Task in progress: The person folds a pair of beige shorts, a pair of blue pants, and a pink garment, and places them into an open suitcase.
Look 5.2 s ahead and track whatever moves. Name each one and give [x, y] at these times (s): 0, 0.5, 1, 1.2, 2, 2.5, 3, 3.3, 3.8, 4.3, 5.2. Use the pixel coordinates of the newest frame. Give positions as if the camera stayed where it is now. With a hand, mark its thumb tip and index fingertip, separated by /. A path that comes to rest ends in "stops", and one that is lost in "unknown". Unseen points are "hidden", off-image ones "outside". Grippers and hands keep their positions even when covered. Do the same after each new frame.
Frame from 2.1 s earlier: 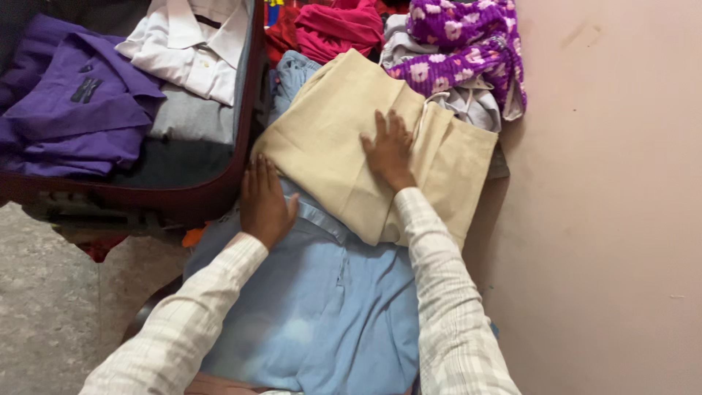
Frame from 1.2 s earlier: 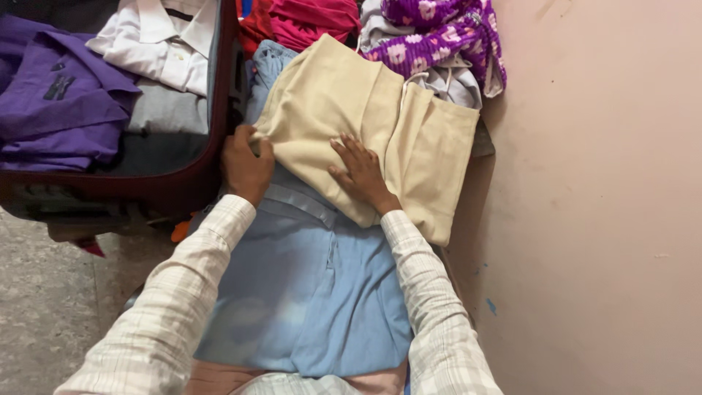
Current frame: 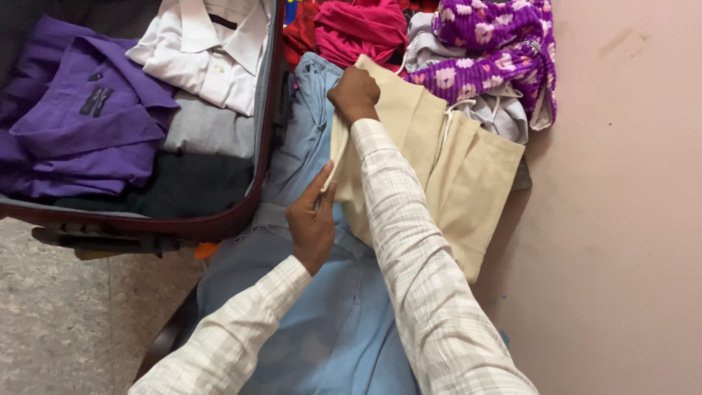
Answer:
beige shorts: [415, 154] [343, 152] [410, 166] [431, 198] [406, 230] [387, 235] [387, 238] [401, 224] [399, 225] [403, 226] [387, 227]
left hand: [334, 185]/[327, 162] [275, 180]/[267, 153] [472, 309]/[500, 289] [432, 310]/[438, 299] [313, 297]/[336, 288] [294, 314]/[314, 296] [301, 315]/[291, 287] [318, 291]/[305, 280] [320, 270]/[330, 269] [336, 296]/[337, 283] [371, 220]/[355, 220]
right hand: [338, 91]/[347, 86] [312, 14]/[318, 21] [484, 111]/[475, 110] [482, 201]/[482, 211] [446, 299]/[443, 290] [426, 268]/[436, 265] [447, 254]/[458, 243] [378, 254]/[382, 235] [356, 254]/[342, 253] [371, 261]/[367, 240] [434, 246]/[423, 243]

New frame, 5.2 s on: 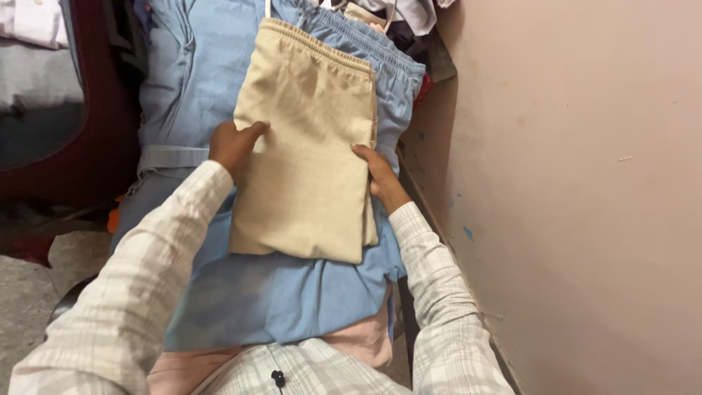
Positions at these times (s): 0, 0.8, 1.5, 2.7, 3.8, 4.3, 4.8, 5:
beige shorts: [305, 143] [313, 117] [282, 195] [290, 203] [270, 252] outside outside outside
left hand: [264, 128]/[256, 137] [229, 162]/[232, 168] [217, 207]/[194, 194] [233, 204]/[227, 186] [184, 274]/[199, 269] outside outside outside
right hand: [354, 148]/[347, 150] [396, 179]/[390, 163] [343, 206]/[353, 196] [346, 230]/[342, 219] [315, 238]/[308, 217] outside outside outside

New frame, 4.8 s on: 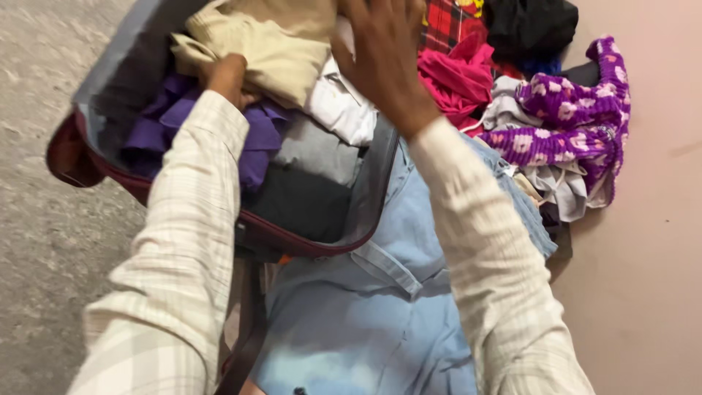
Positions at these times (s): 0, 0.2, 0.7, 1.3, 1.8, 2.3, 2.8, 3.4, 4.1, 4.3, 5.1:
beige shorts: [267, 44] [266, 55] [253, 52] [262, 52] [275, 116] stops
light blue pants: [411, 280] [411, 280] [411, 280] [411, 280] [411, 280] [411, 280] [411, 280] [391, 283] [389, 277] [389, 275] [395, 279]
left hand: [246, 60]/[225, 54] [251, 60]/[252, 83] [319, 102]/[318, 58] [332, 82]/[321, 41] [368, 292]/[379, 278] outside/[370, 370] [355, 358]/[378, 336] [380, 247]/[381, 247] [358, 246]/[353, 244] [369, 243]/[376, 241] [405, 209]/[405, 209]
right hand: [342, 39]/[348, 2] [370, 129]/[391, 86] [376, 135]/[381, 101] [373, 132]/[378, 103] [415, 257]/[411, 242] [441, 379]/[466, 357] [459, 362]/[467, 352] [445, 304]/[445, 297] [444, 302]/[444, 296] [441, 288]/[441, 285] [454, 289]/[464, 284]

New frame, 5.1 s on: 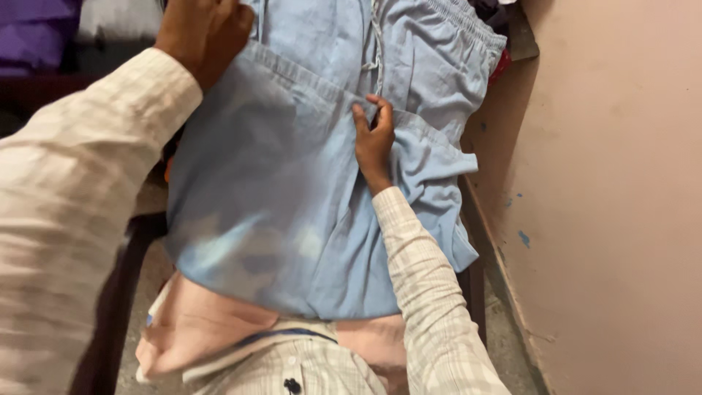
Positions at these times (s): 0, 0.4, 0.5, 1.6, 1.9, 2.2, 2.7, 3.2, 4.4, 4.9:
light blue pants: [329, 148] [331, 144] [335, 152] [332, 150] [327, 156] [337, 151] [335, 151] [329, 151] [344, 154] [346, 133]
left hand: [235, 18]/[236, 19] [219, 276]/[189, 250] [196, 289]/[178, 274] [166, 307]/[126, 270] [192, 354]/[173, 320] [139, 297]/[115, 268] [86, 279]/[66, 257] [68, 271]/[80, 243] [202, 341]/[202, 314] [248, 371]/[259, 330]
right hand: [355, 107]/[368, 100] [351, 129]/[377, 110] [330, 151]/[339, 133] [243, 257]/[244, 241] [196, 321]/[192, 296] [210, 310]/[195, 299] [198, 332]/[182, 314] [240, 351]/[221, 328] [293, 245]/[279, 238] [225, 120]/[248, 102]

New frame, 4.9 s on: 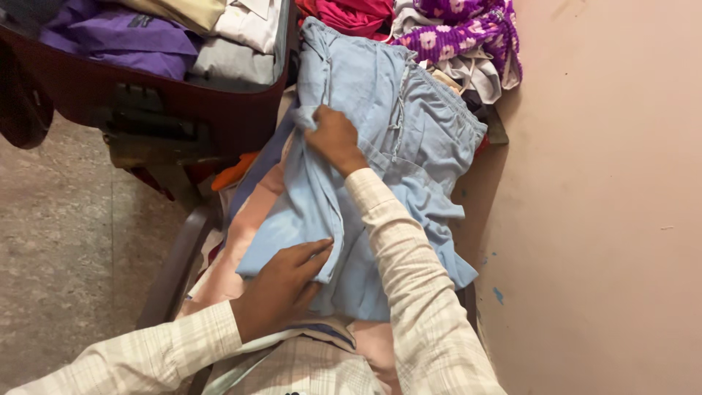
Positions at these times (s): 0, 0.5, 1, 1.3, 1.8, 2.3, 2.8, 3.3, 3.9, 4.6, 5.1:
light blue pants: [367, 165] [357, 171] [367, 167] [369, 164] [357, 171] [384, 168] [379, 171] [405, 200] [390, 202] [414, 202] [428, 201]
left hand: [312, 284]/[330, 247] [313, 275]/[326, 234] [309, 264]/[317, 234] [305, 261]/[316, 228] [299, 254]/[312, 222] [306, 265]/[315, 241] [382, 285]/[393, 259] [439, 337]/[438, 326] [374, 264]/[375, 251] [377, 267]/[365, 252] [337, 236]/[349, 226]
right hand: [304, 122]/[319, 115] [374, 114]/[378, 103] [316, 120]/[329, 116] [320, 90]/[327, 95] [329, 70]/[330, 84] [323, 84]/[324, 100] [429, 74]/[423, 85] [455, 183]/[449, 187] [451, 202]/[453, 222] [430, 303]/[429, 286] [480, 266]/[487, 260]

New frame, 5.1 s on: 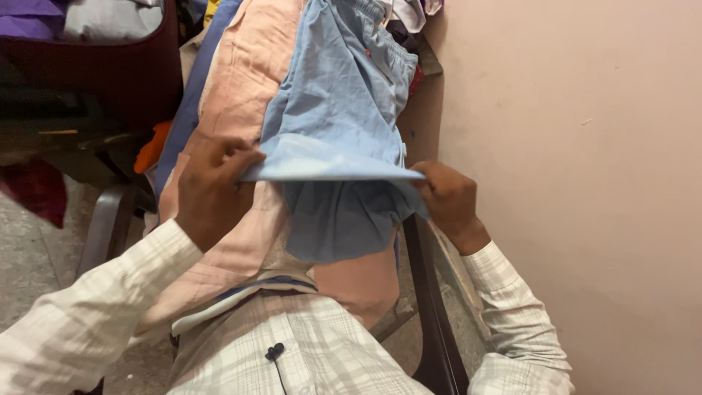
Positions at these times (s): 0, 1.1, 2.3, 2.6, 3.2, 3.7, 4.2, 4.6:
light blue pants: [338, 121] [332, 148] [321, 148] [317, 143] [319, 136] [320, 130] [323, 137] [324, 138]
left hand: [251, 175]/[259, 162] [228, 272]/[244, 264] [259, 122]/[251, 112] [254, 130]/[249, 130] [248, 137]/[243, 144] [253, 134]/[242, 136] [236, 212]/[223, 218] [235, 250]/[215, 263]
right hand: [406, 179]/[411, 172] [414, 268]/[406, 254] [403, 79]/[406, 82] [366, 22]/[388, 24] [402, 45]/[421, 46] [398, 152]/[417, 142] [408, 249]/[388, 218] [426, 228]/[415, 219]

